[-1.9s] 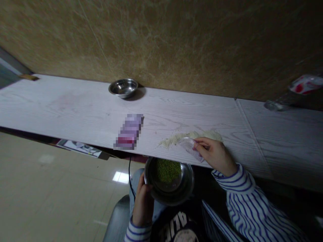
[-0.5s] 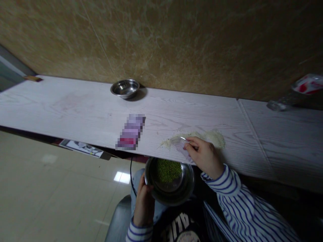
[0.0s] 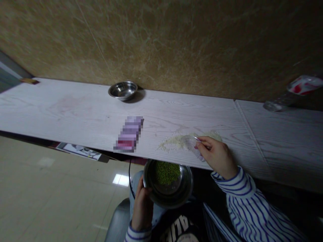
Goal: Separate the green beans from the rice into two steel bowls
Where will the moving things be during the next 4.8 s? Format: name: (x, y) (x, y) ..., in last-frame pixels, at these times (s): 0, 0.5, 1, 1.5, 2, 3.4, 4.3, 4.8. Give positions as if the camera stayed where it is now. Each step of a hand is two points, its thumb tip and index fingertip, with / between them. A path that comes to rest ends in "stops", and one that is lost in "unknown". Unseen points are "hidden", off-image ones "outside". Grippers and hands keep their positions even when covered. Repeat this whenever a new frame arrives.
clear plastic scraper: (194, 145) (197, 142) (195, 141) (188, 142) (182, 129) (168, 140) (185, 139) (195, 139)
right hand: (196, 143)/(193, 140) (202, 139)/(198, 136) (198, 137)/(195, 135) (190, 137)/(186, 136) (187, 125)/(183, 124) (168, 133)/(164, 134) (190, 135)/(184, 134) (198, 135)/(194, 132)

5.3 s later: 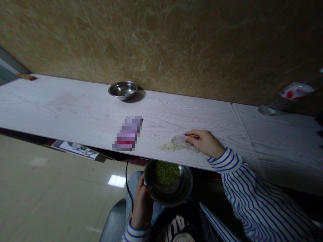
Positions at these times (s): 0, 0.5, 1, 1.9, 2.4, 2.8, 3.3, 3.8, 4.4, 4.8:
clear plastic scraper: (183, 142) (187, 138) (182, 138) (188, 151) (194, 149) (186, 148) (186, 151) (186, 153) (187, 155) (188, 158)
right hand: (187, 138)/(182, 137) (191, 134)/(186, 133) (186, 134)/(182, 134) (192, 145)/(187, 143) (195, 144)/(191, 142) (188, 144)/(185, 142) (190, 146)/(186, 144) (190, 149)/(185, 147) (190, 150)/(186, 149) (191, 154)/(187, 152)

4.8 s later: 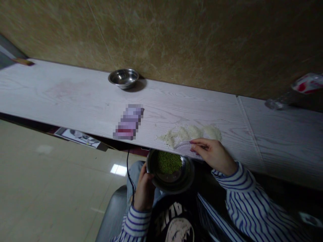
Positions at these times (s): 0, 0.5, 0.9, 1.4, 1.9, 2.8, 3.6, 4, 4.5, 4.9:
clear plastic scraper: (188, 149) (188, 150) (192, 147) (188, 147) (186, 148) (187, 146) (186, 143) (183, 145) (184, 143) (186, 143)
right hand: (192, 145)/(187, 143) (191, 145)/(187, 143) (194, 142)/(190, 139) (191, 144)/(186, 142) (190, 144)/(186, 142) (189, 141)/(185, 138) (189, 139)/(185, 137) (186, 142)/(182, 139) (186, 139)/(182, 136) (188, 139)/(184, 136)

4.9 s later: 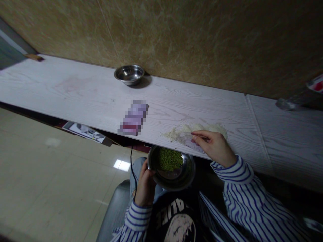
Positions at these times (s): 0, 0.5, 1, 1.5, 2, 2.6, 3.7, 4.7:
clear plastic scraper: (190, 141) (187, 143) (184, 140) (182, 142) (186, 144) (192, 138) (184, 139) (181, 143)
right hand: (193, 137)/(188, 134) (191, 138)/(186, 136) (188, 136)/(184, 134) (186, 137)/(180, 135) (188, 140)/(182, 138) (196, 134)/(192, 132) (188, 134)/(184, 131) (184, 139)/(180, 136)

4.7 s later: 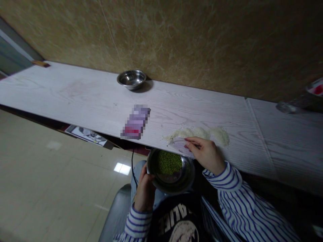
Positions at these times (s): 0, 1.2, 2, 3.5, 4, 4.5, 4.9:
clear plastic scraper: (183, 147) (182, 143) (193, 145) (188, 147) (185, 147) (182, 147) (182, 145)
right hand: (186, 143)/(182, 140) (186, 137)/(181, 135) (196, 141)/(192, 139) (192, 143)/(187, 141) (189, 143)/(184, 140) (186, 143)/(182, 141) (185, 142)/(181, 139)

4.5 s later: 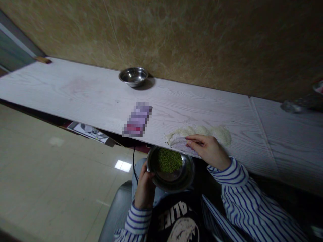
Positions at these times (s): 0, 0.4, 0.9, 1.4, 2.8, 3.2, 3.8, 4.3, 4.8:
clear plastic scraper: (184, 145) (184, 144) (189, 137) (185, 139) (182, 143) (182, 142) (182, 142) (180, 142) (179, 142)
right hand: (188, 142)/(183, 139) (187, 140)/(183, 138) (193, 133)/(188, 130) (188, 134)/(183, 131) (186, 139)/(181, 137) (185, 138)/(181, 136) (185, 137)/(181, 135) (183, 138)/(178, 135) (183, 138)/(178, 136)

